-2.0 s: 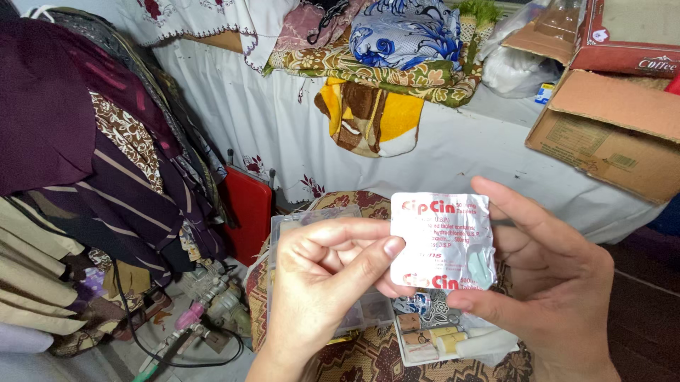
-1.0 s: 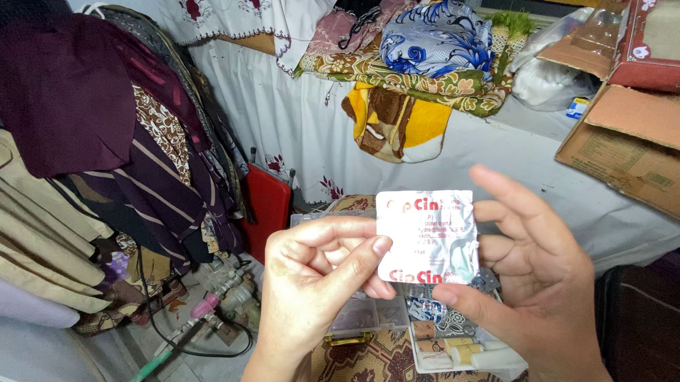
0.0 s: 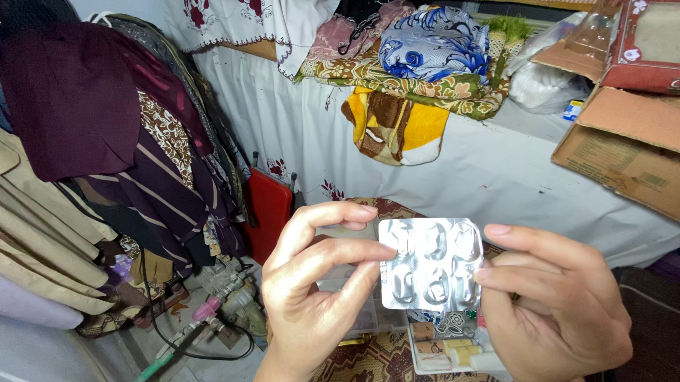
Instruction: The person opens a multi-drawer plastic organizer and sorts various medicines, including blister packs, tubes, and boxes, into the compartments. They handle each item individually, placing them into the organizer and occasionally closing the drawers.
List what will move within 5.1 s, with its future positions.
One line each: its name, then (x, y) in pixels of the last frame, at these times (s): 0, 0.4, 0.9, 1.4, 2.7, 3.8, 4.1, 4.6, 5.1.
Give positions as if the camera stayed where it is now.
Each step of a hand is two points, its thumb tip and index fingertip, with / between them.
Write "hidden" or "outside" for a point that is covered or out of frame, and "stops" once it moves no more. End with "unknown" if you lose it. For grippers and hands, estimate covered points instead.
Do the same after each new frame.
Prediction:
silver CipCin blister pack: (430, 263) (482, 268) (497, 277) (410, 236) (383, 276) (380, 282) stops
red Pak Suny adhesive bandage: hidden hidden hidden hidden (475, 297) (475, 297) (475, 297) (475, 305) (461, 233)
left hand: (379, 261)/(382, 244) (420, 267)/(412, 254) (439, 285)/(434, 276) (389, 250)/(391, 239) (376, 284)/(377, 280) (402, 262)/(404, 259) (429, 277)/(432, 274) (429, 279)/(430, 275) (434, 236)/(437, 233)
right hand: (483, 258)/(490, 266) (504, 282)/(519, 250) (508, 281)/(514, 238) (425, 250)/(426, 237) (394, 280)/(392, 279) (452, 261)/(453, 255) (488, 296)/(490, 291) (477, 324)/(480, 318) (470, 261)/(466, 252)

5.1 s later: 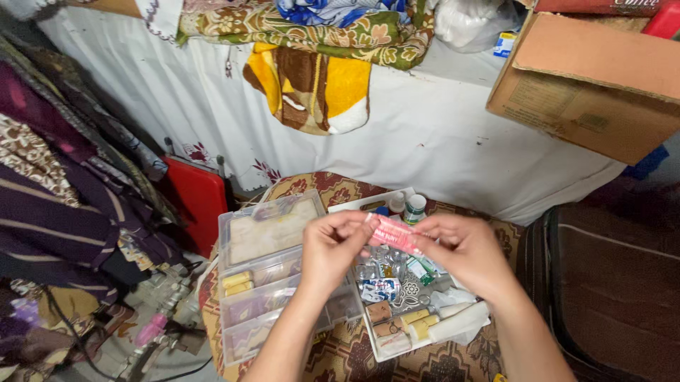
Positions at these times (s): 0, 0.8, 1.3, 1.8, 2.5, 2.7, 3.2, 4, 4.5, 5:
red Pak Suny adhesive bandage: (394, 233) hidden hidden hidden hidden (184, 337) (295, 320) (304, 316) hidden hidden
left hand: (372, 224)/(376, 218) (279, 275)/(298, 270) (235, 302)/(256, 292) (216, 312)/(239, 302) (190, 360)/(168, 369) (223, 298)/(220, 289) (286, 325)/(296, 319) (291, 342)/(296, 338) (293, 326)/(306, 313) (309, 316)/(322, 302)
right hand: (417, 243)/(411, 233) (452, 244)/(442, 220) (423, 255)/(419, 234) (411, 255)/(405, 232) (357, 300)/(369, 305) (325, 264)/(319, 253) (327, 312)/(321, 311) (346, 320)/(338, 319) (366, 284)/(354, 271) (393, 285)/(393, 275)

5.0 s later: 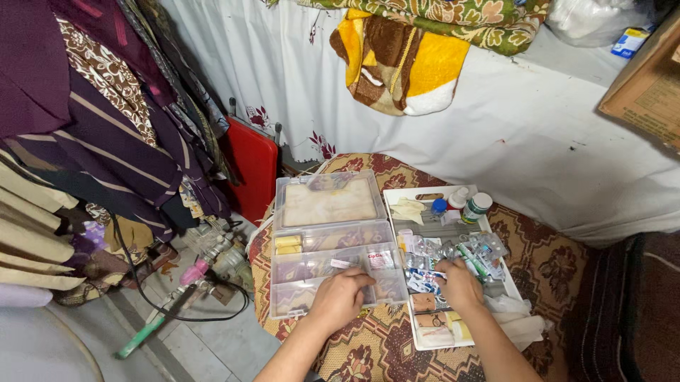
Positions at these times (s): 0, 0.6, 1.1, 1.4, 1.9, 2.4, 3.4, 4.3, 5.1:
large blue and silver blister pack: (425, 280) (443, 235) (423, 202) (411, 220) (402, 229) (370, 229) (427, 305) outside hidden
left hand: (357, 294)/(371, 283) (416, 231)/(412, 213) (399, 205)/(390, 192) (365, 220)/(357, 192) (354, 226)/(347, 196) (327, 223)/(322, 198) (363, 291)/(342, 281) (650, 365)/(650, 337) (509, 286)/(510, 268)
right hand: (437, 281)/(438, 271) (457, 231)/(453, 224) (453, 225)/(443, 203) (462, 246)/(455, 221) (459, 258)/(458, 226) (456, 251)/(448, 209) (478, 276)/(488, 285) outside (462, 339)/(448, 314)

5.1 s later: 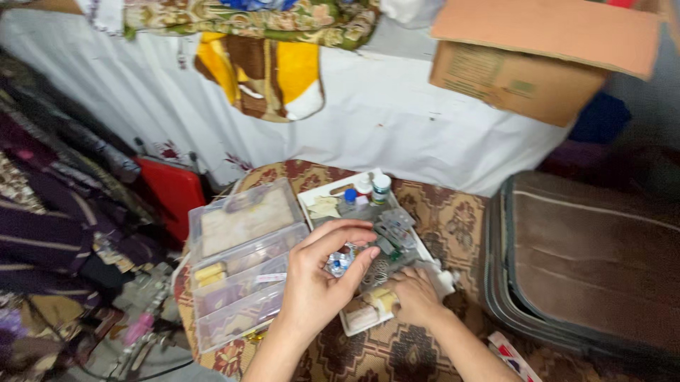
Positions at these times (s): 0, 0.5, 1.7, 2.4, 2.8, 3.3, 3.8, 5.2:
gauze roll in yellow wrapper: hidden (378, 270) (222, 217) (167, 253) (182, 256) (231, 236) (223, 272) (211, 273)
left hand: (372, 252)/(370, 237) (340, 245)/(336, 227) (223, 234)/(206, 180) (225, 246)/(208, 191) (215, 263)/(192, 223) (187, 242)/(183, 231) (213, 292)/(221, 274) (347, 276)/(351, 262)
right hand: (397, 308)/(383, 290) (375, 279)/(369, 265) (324, 194)/(313, 151) (342, 215)/(310, 176) (281, 232)/(274, 183) (261, 235)/(254, 224) (248, 271)/(253, 264) (380, 281)/(373, 275)

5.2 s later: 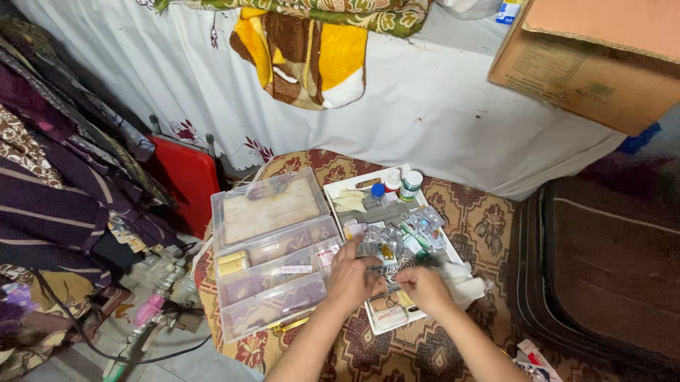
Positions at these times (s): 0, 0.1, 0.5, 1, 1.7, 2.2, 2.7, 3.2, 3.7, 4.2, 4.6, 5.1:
gauze roll in brown wrapper: (377, 286) (377, 286) (382, 291) (389, 223) hidden hidden hidden (240, 213) (276, 256) (270, 256) (265, 257) (263, 258)
left hand: (374, 280)/(379, 265) (367, 280)/(375, 266) (350, 277)/(356, 260) (368, 222)/(368, 219) (405, 259)/(395, 221) (400, 293)/(392, 223) (359, 286)/(348, 226) (211, 221)/(199, 201) (237, 266)/(249, 254) (257, 265)/(269, 260) (261, 269)/(266, 268) (299, 248)/(306, 238)
right hand: (404, 287)/(396, 279) (397, 291)/(390, 280) (388, 297)/(388, 282) (399, 230)/(393, 212) (485, 259)/(477, 205) (492, 289)/(512, 236) (432, 263)/(438, 192) (291, 216)/(287, 194) (292, 259)/(292, 249) (288, 264)/(289, 258) (284, 263)/(286, 255) (352, 231)/(349, 226)

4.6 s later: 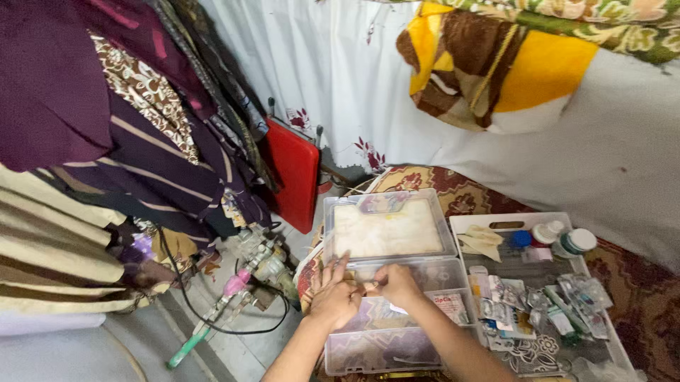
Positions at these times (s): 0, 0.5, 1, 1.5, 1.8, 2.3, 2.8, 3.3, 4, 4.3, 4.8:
small blue and silver blister piece: hidden hidden (492, 313) (488, 310) (502, 285) (667, 341) outside outside outside outside outside
left hand: (357, 296)/(360, 295) (410, 289)/(418, 279) (441, 313)/(457, 301) (450, 326)/(468, 313) (465, 295)/(471, 284) (631, 360)/(637, 330) outside outside outside outside unknown
right hand: (374, 289)/(377, 280) (465, 276)/(461, 269) (493, 338)/(491, 301) (484, 331)/(488, 296) (499, 309)/(507, 267) outside outside outside outside outside outside

